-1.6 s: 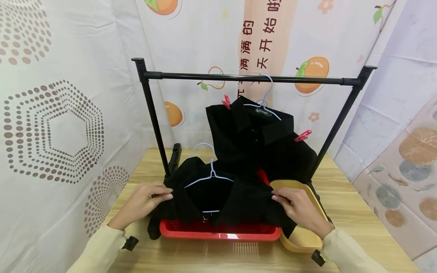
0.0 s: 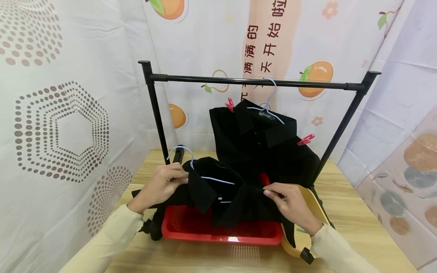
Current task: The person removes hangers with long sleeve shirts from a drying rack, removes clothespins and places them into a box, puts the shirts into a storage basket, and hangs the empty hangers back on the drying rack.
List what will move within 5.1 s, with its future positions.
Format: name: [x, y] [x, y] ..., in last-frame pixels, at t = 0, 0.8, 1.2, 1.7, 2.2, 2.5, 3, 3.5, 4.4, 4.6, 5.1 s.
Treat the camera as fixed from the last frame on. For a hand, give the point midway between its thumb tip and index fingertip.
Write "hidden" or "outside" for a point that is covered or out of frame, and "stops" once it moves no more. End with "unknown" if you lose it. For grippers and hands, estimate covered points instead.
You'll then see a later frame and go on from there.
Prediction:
black long-sleeve shirt: [224, 197] [222, 196] [221, 193] [220, 189] [219, 186] [219, 187] [220, 189] [216, 193] [217, 198] stops
light blue wire hanger: [201, 176] [195, 172] [195, 174] [194, 172] [199, 171] [195, 169] [196, 172] [201, 174] [207, 179] [207, 179] [217, 175]
left hand: [187, 181] [180, 178] [181, 178] [178, 175] [181, 177] [179, 176] [179, 178] [183, 179] [189, 183] [189, 184] [189, 187]
right hand: [263, 195] [266, 184] [260, 190] [260, 185] unknown

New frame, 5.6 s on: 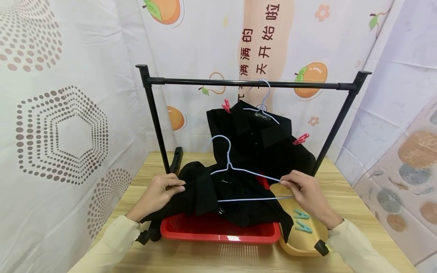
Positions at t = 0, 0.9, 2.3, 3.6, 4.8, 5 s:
light blue wire hanger: [229, 168] [253, 167] [267, 153] [311, 138] [358, 130] [371, 123]
left hand: [183, 190] [179, 193] [167, 204] [168, 207] stops
right hand: [281, 185] [304, 187] [314, 182] [360, 178] [407, 176] [414, 174]

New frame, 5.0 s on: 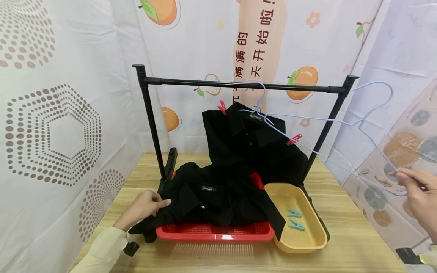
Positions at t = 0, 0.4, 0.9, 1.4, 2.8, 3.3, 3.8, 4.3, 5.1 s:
light blue wire hanger: [360, 124] [374, 122] [343, 117] [327, 115] [317, 116] stops
left hand: [163, 208] [163, 208] [163, 208] [163, 208] [156, 200] [160, 204] [163, 185] [196, 212] [184, 171]
right hand: [398, 172] [409, 172] [390, 164] [368, 153] [299, 189] [270, 211] [260, 188] [237, 213] [244, 174]

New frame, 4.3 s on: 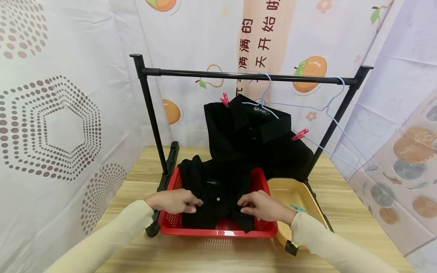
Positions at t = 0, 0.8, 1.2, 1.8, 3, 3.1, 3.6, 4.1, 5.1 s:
black long-sleeve shirt: [216, 193] [217, 192] [218, 193] [220, 177] [215, 188] [214, 188] [216, 184] [214, 189] [214, 191]
left hand: [197, 208] [185, 166] [183, 164] [176, 150] [177, 173] [177, 174] [183, 179] [177, 184] [187, 178]
right hand: [239, 210] [247, 170] [249, 167] [256, 156] [247, 175] [248, 174] [246, 167] [250, 192] [254, 155]

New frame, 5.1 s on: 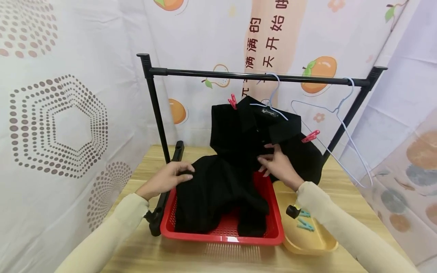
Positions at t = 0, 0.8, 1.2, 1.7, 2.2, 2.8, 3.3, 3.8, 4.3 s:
black long-sleeve shirt: [218, 193] [224, 203] [226, 208] stops
left hand: [192, 178] [179, 213] [194, 204] [187, 217] [190, 215] [177, 191] [168, 199] [169, 202] [168, 203]
right hand: [260, 156] [255, 193] [259, 225] [255, 228] [253, 229] [272, 195] [306, 174] [324, 163] [319, 156]

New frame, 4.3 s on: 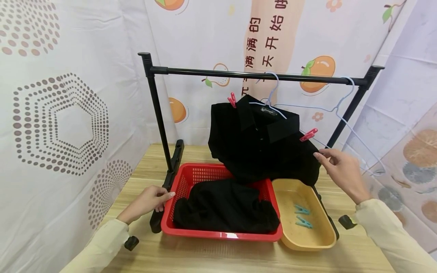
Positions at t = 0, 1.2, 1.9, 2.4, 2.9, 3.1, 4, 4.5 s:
black long-sleeve shirt: [264, 143] [259, 143] [248, 142] [246, 138] [237, 143] [230, 151] [228, 192] [226, 196]
light blue wire hanger: [269, 104] [262, 104] [241, 99] [241, 90] [226, 94] [219, 111] [217, 167] [217, 176]
pink clothespin: [309, 135] [303, 134] [290, 121] [296, 114] [287, 117] [278, 132] [271, 182] [265, 190]
left hand: [168, 201] [168, 201] [168, 201] [167, 201] [167, 201] [167, 201] [162, 197] [160, 197]
right hand: [318, 154] [306, 147] [293, 133] [298, 125] [290, 131] [282, 145] [274, 196] [269, 205]

